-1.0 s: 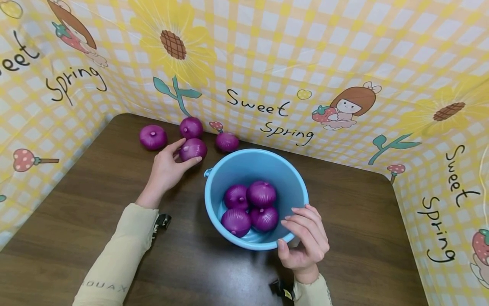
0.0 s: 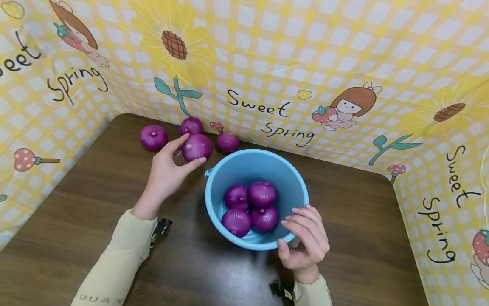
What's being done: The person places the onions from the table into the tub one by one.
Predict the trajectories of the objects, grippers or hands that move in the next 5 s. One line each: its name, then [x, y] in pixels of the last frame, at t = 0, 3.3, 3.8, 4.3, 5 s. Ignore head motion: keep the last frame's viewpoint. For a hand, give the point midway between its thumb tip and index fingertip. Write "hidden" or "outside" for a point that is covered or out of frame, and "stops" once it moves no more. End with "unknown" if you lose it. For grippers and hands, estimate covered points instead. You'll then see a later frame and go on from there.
purple onion: [197, 149] [234, 168] [240, 179] [244, 187] [248, 201]
left hand: [190, 146] [226, 169] [232, 180] [237, 188] [243, 202]

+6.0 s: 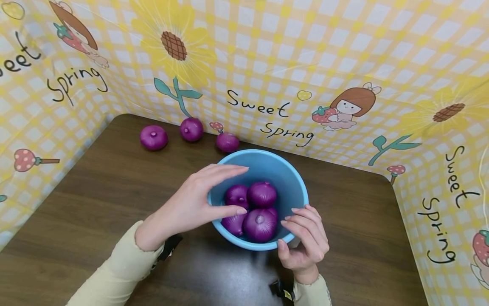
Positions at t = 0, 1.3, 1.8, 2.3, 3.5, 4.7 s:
left hand: [238, 191] [221, 167] [215, 161] [209, 154] [205, 139] [210, 140]

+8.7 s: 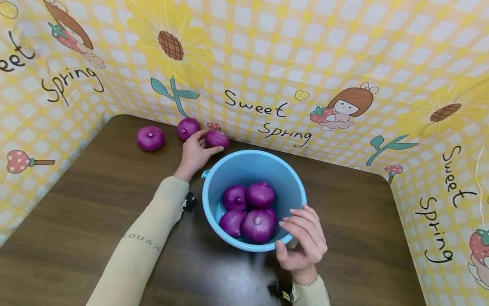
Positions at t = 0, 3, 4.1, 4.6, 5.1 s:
left hand: [208, 138] [202, 139] [200, 140] [201, 143] [204, 149]

